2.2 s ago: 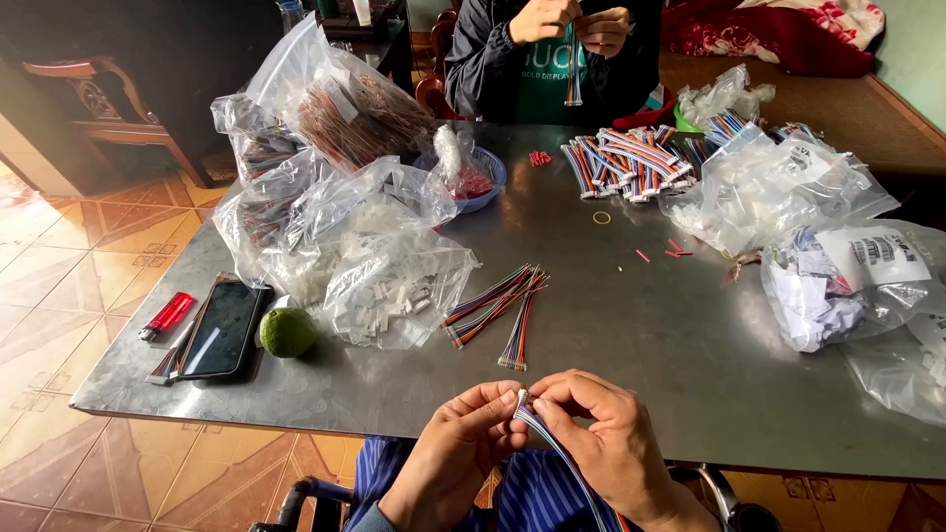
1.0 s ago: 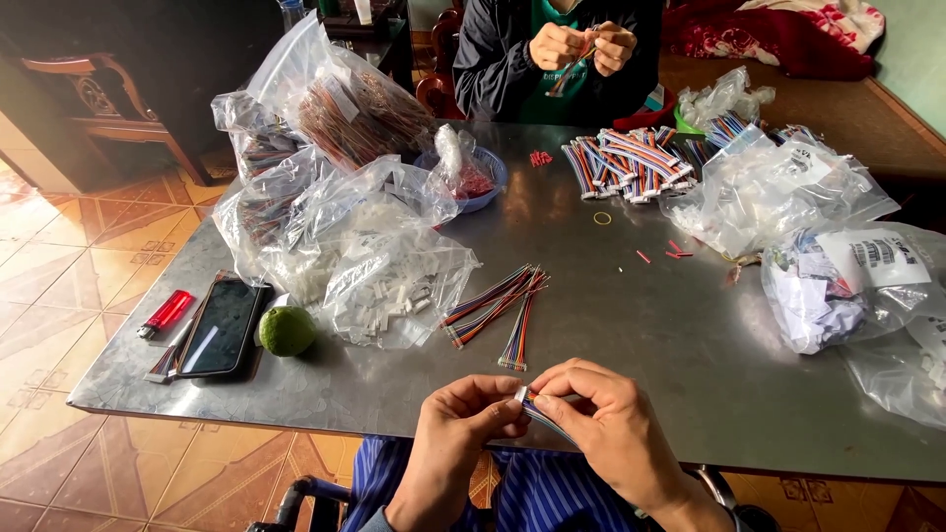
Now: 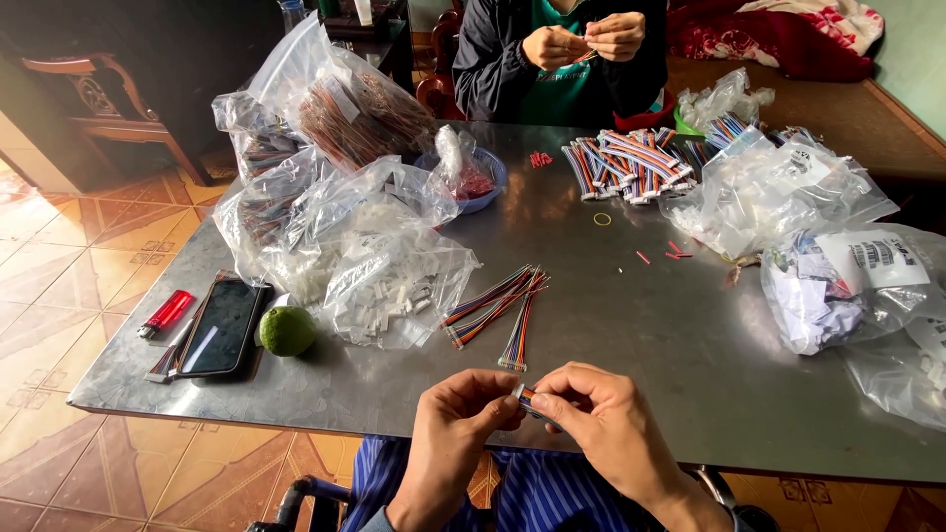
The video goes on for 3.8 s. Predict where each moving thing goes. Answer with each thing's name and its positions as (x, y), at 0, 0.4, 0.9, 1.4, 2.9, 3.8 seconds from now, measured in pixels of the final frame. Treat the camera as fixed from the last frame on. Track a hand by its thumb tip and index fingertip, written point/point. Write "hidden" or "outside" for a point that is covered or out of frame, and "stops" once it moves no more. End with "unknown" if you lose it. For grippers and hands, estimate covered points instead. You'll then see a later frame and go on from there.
multicolored wire harness: (535, 408) (533, 410) (548, 429) (565, 449) (664, 316) (664, 316)
multicolored wire harness: (519, 325) (519, 325) (519, 325) (519, 325) (563, 320) (535, 340)
left hand: (518, 397)/(520, 386) (511, 385)/(528, 385) (521, 392)/(525, 403) (506, 376)/(497, 399) (511, 363)/(510, 346) (519, 397)/(520, 415)
right hand: (535, 398)/(535, 414) (530, 398)/(533, 420) (530, 398)/(527, 416) (528, 413)/(542, 440) (537, 328)/(532, 349) (521, 398)/(520, 403)

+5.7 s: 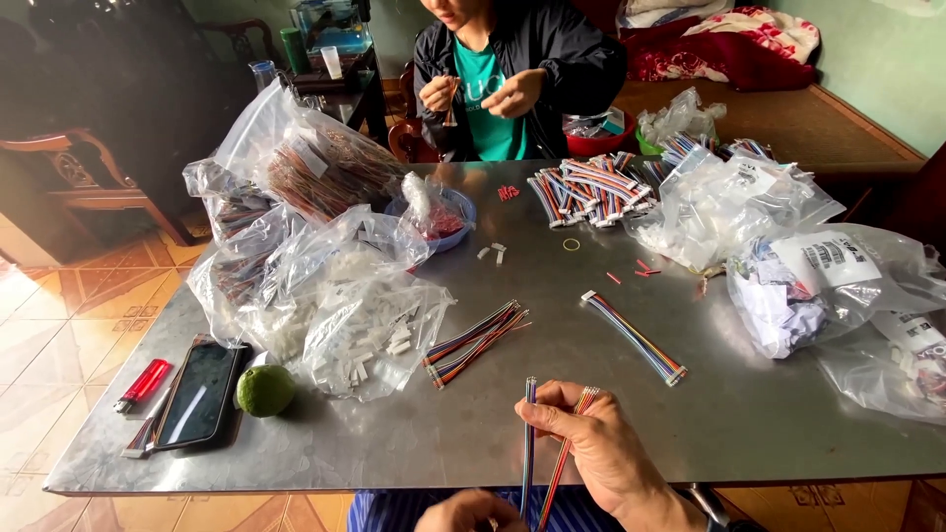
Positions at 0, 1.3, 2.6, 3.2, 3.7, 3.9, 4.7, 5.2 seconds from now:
multicolored wire harness: (538, 461) (559, 490) (582, 464) (535, 430) (530, 431) (530, 430) (569, 480) (522, 435)
left hand: (524, 530)/(520, 530) (513, 448)/(503, 459) (406, 347)/(406, 350) (486, 424)/(492, 412) (491, 426)/(497, 413) (493, 427)/(502, 415) (496, 439)/(505, 417) (493, 439)/(502, 420)
right hand: (520, 408)/(528, 421) (500, 469)/(534, 477) (534, 423)/(554, 444) (517, 439)/(524, 459) (512, 439)/(523, 460) (512, 439)/(511, 456) (516, 442)/(532, 460) (510, 438)/(521, 459)

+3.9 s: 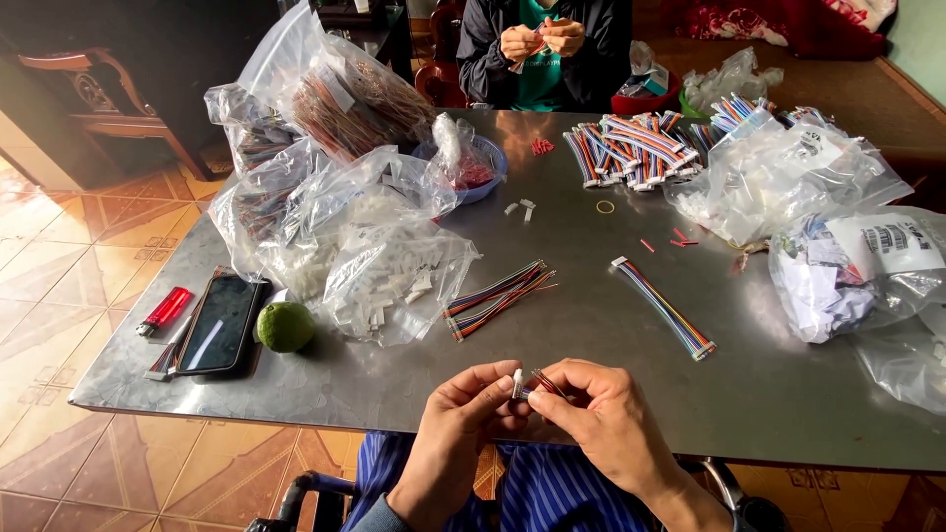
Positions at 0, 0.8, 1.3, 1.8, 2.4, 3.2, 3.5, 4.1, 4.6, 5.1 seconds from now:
multicolored wire harness: (550, 387) (586, 439) (541, 391) (528, 381) stops
right hand: (531, 394)/(529, 410) (535, 397)/(550, 416) (530, 393)/(539, 414) (523, 383)/(535, 409) (524, 381)/(540, 410) (520, 391)/(526, 402) (520, 388)/(521, 402) stops

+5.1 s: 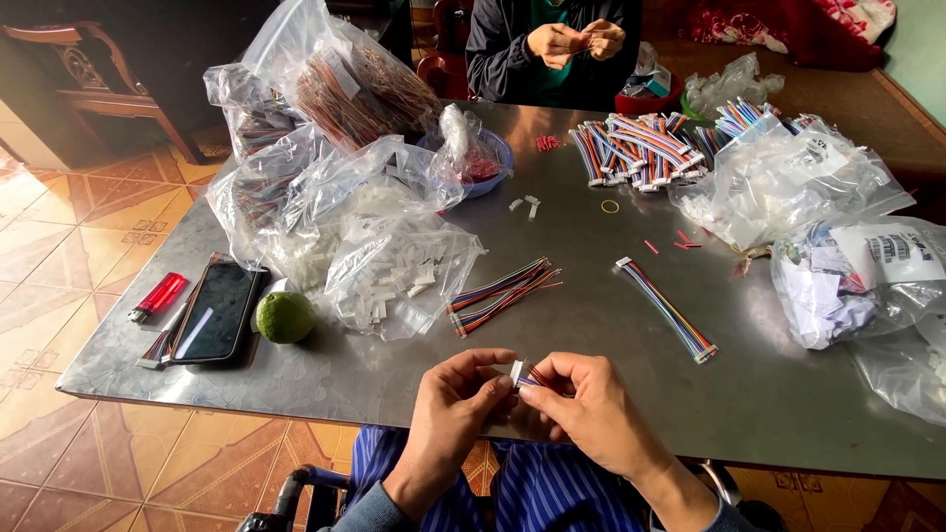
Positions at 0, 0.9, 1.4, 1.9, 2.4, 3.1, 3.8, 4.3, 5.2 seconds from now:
multicolored wire harness: (538, 381) (530, 380) (533, 381) (567, 395) (535, 371) (550, 438) (564, 485) (584, 471) (585, 462)
small white plastic connector: (516, 371) (517, 367) (523, 368) (568, 316) (519, 281) (546, 358) hidden hidden (527, 391)
left hand: (511, 376)/(519, 359) (514, 369)/(518, 384) (516, 369)/(516, 386) (570, 452)/(567, 459) (553, 431)/(539, 443) unknown
right hand: (521, 389)/(525, 401) (522, 384)/(528, 407) (523, 388)/(521, 405) (575, 336)/(559, 344) (541, 417)/(546, 429) (554, 387)/(554, 395) (523, 440)/(548, 450) (541, 408)/(548, 427) (548, 397)/(548, 417)

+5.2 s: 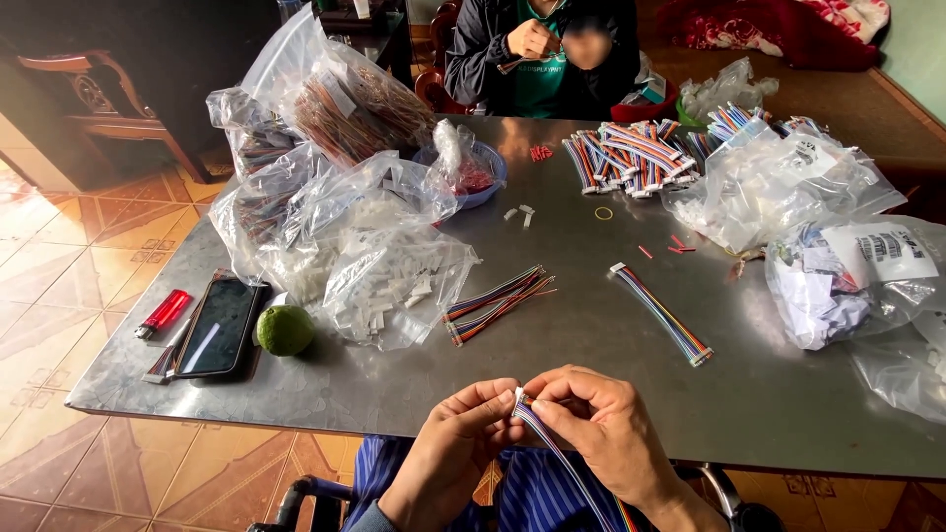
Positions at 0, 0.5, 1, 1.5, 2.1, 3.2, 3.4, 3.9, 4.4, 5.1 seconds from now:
multicolored wire harness: (576, 467) (580, 469) (583, 472) (582, 460) (580, 449) (533, 405) (530, 408) (573, 454) (564, 457) (543, 433)
left hand: (512, 395)/(521, 392) (513, 398)/(524, 394) (524, 409)/(527, 393) (522, 403)/(522, 390) (521, 407)/(521, 393) (521, 397)/(521, 412) (518, 395)/(512, 414) (509, 381)/(501, 412) (516, 409)/(517, 379) (509, 391)/(515, 386)
right hand: (539, 404)/(540, 423) (541, 401)/(543, 422) (544, 403)/(551, 427) (534, 406)/(540, 425) (532, 402)/(534, 418) (531, 404)/(531, 422) (529, 407)/(526, 420) (528, 407)/(538, 428) (526, 406)/(528, 429) (525, 421)/(536, 443)

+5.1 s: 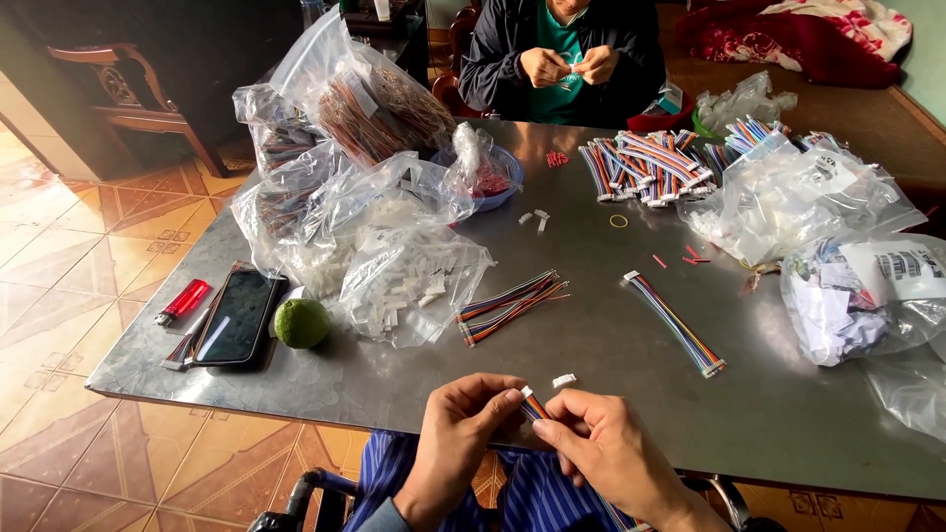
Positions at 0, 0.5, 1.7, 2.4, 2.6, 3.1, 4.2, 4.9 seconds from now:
multicolored wire harness: (554, 434) (666, 320) (701, 344) stops
multicolored wire harness: (510, 313) (521, 308) (544, 349) (514, 332) (517, 347) (522, 337) (520, 345) (544, 354)
small white plastic connector: (526, 392) (637, 300) (633, 321) stops
left hand: (521, 391)/(527, 387) (482, 347)/(483, 340) (520, 392)/(522, 353) (489, 386)/(480, 345) (486, 404)/(483, 355) (501, 408)/(481, 360) (524, 403)/(528, 418) (527, 409)/(520, 426)
right hand: (536, 422)/(546, 445) (653, 324)/(657, 336) (572, 282)/(546, 296) (554, 320)/(544, 342) (525, 338)/(536, 338) (574, 286)/(567, 301) (542, 384)/(529, 395) (525, 405)/(523, 400)

